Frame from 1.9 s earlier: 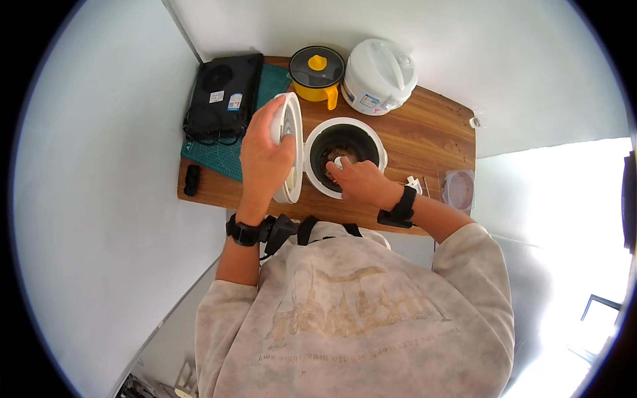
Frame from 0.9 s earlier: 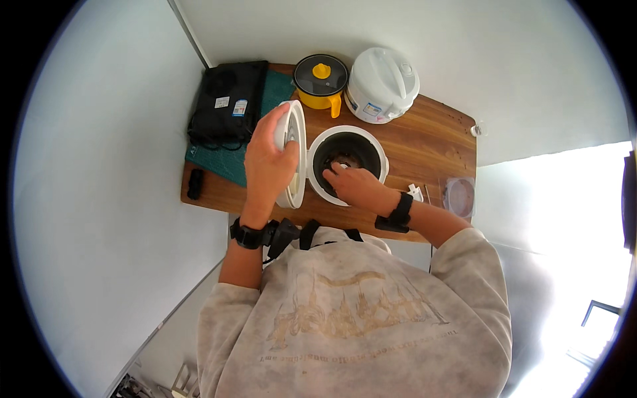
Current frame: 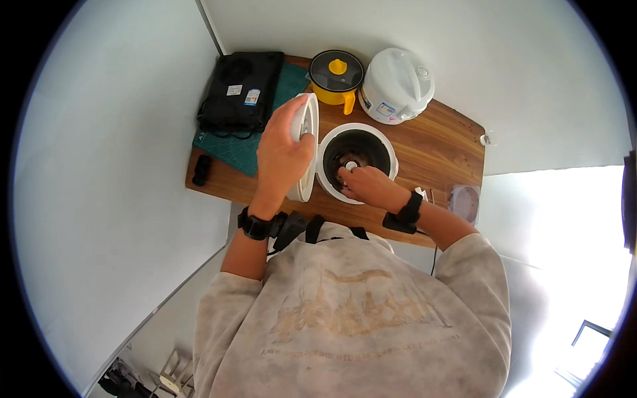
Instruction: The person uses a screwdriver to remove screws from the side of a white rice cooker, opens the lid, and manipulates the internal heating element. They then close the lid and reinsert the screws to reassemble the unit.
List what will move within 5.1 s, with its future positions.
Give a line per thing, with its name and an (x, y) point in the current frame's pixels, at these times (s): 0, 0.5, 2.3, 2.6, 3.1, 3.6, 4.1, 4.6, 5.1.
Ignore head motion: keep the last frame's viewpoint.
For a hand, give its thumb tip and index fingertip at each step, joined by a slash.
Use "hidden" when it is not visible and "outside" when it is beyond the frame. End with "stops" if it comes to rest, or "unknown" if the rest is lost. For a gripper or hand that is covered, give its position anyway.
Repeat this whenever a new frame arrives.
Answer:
white rice cooker with hinged lid: (344, 160) (346, 160) (346, 160) (354, 159) (358, 161) (357, 163) (354, 163) stops
left hand: (303, 134)/(304, 100) (303, 134)/(304, 100) (302, 134)/(303, 100) (294, 136)/(299, 101) (289, 137)/(296, 100) (294, 138)/(301, 102) (299, 136)/(304, 100) stops
right hand: (344, 191)/(345, 175) (348, 188)/(345, 176) (338, 191)/(347, 177) (339, 193)/(343, 178) (335, 188)/(336, 179) (345, 194)/(345, 193) (342, 195)/(342, 195) (343, 194)/(342, 192) (342, 197)/(341, 198)

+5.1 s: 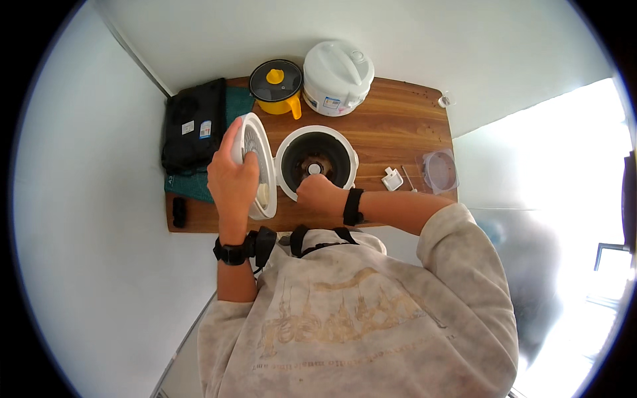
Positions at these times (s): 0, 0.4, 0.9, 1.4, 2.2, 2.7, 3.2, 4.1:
screwdriver with red-striped flag handle: hidden hidden hidden (382, 147) (383, 164) (379, 165) (372, 178) (365, 177)
left hand: (247, 153)/(239, 120) (250, 153)/(240, 120) (256, 146)/(246, 117) (256, 147)/(257, 136) (345, 154)/(327, 150) (344, 154)/(326, 150) (323, 156)/(302, 161) (296, 144)/(299, 144)
right hand: (313, 200)/(313, 202) (313, 196)/(312, 197) (316, 189)/(318, 190) (383, 154)/(387, 159) (384, 169)/(385, 178) (380, 171)/(381, 181) (372, 181)/(374, 188) (365, 183)/(372, 179)

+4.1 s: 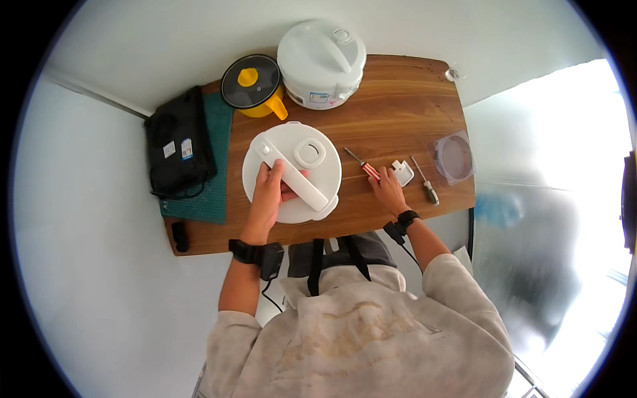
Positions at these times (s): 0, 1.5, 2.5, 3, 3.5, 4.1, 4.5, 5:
screwdriver with red-striped flag handle: (369, 170) (396, 161) (334, 206) (335, 206) (336, 206) (330, 205) (347, 203) (385, 186)
small white plastic hinge cover: (402, 173) (390, 163) (333, 195) (332, 195) (330, 196) (325, 195) stops
left hand: (279, 158)/(285, 154) (282, 156)/(291, 142) (279, 152)/(287, 139) (280, 153)/(288, 141) (281, 155)/(289, 142) (283, 157)/(291, 144) (279, 153)/(283, 140) (276, 160)/(270, 159)
right hand: (370, 178)/(377, 172) (387, 172)/(399, 149) (318, 205)/(339, 186) (318, 202)/(338, 186) (319, 203)/(337, 187) (317, 199)/(332, 188) (333, 200)/(347, 184) (383, 192)/(389, 185)

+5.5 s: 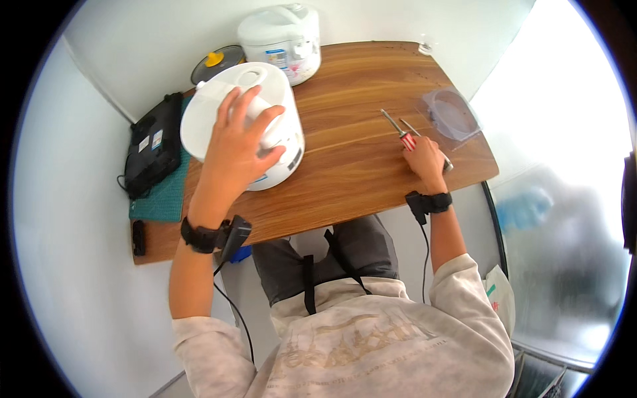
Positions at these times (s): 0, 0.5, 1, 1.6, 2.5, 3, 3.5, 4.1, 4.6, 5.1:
screwdriver with red-striped flag handle: (406, 139) (355, 131) (326, 130) (321, 136) (318, 127) (314, 130) (318, 128) (331, 147) (346, 171) (343, 170)
left hand: (277, 146)/(281, 112) (278, 148)/(284, 112) (277, 147)/(286, 108) (280, 146)/(286, 110) (286, 144)/(294, 121) (287, 142)/(294, 123) (286, 139)/(294, 123) (284, 139)/(301, 108) (281, 140)/(287, 100) (281, 140)/(288, 103)
right hand: (410, 150)/(410, 148) (334, 147)/(339, 149) (297, 141)/(303, 140) (293, 144)/(297, 141) (291, 138)/(301, 134) (292, 135)/(297, 140) (296, 134)/(296, 135) (329, 164)/(333, 139) (356, 184)/(349, 155) (353, 185)/(345, 157)

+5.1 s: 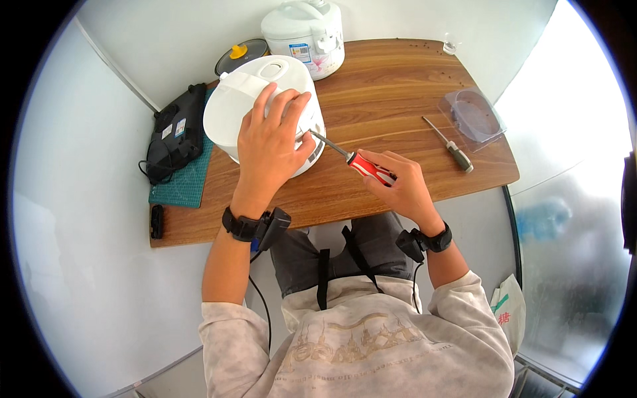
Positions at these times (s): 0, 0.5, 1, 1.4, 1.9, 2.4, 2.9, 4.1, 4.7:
screwdriver with red-striped flag handle: (360, 164) (363, 160) (364, 159) (363, 159) (366, 158) (365, 156) stops
left hand: (300, 133)/(307, 96) (300, 133)/(307, 97) (301, 133)/(308, 97) (303, 133)/(310, 95) (306, 132)/(310, 96) (307, 131)/(309, 95) (304, 126)/(301, 92) (289, 105)/(282, 82) (289, 105)/(281, 83)
right hand: (370, 180)/(363, 151) (373, 174)/(365, 148) (373, 176)/(379, 158) (372, 178)/(382, 160) (374, 165)/(385, 166) (373, 167)/(379, 169) (374, 168)/(382, 145) (368, 165)/(370, 164) (373, 167)/(379, 163)

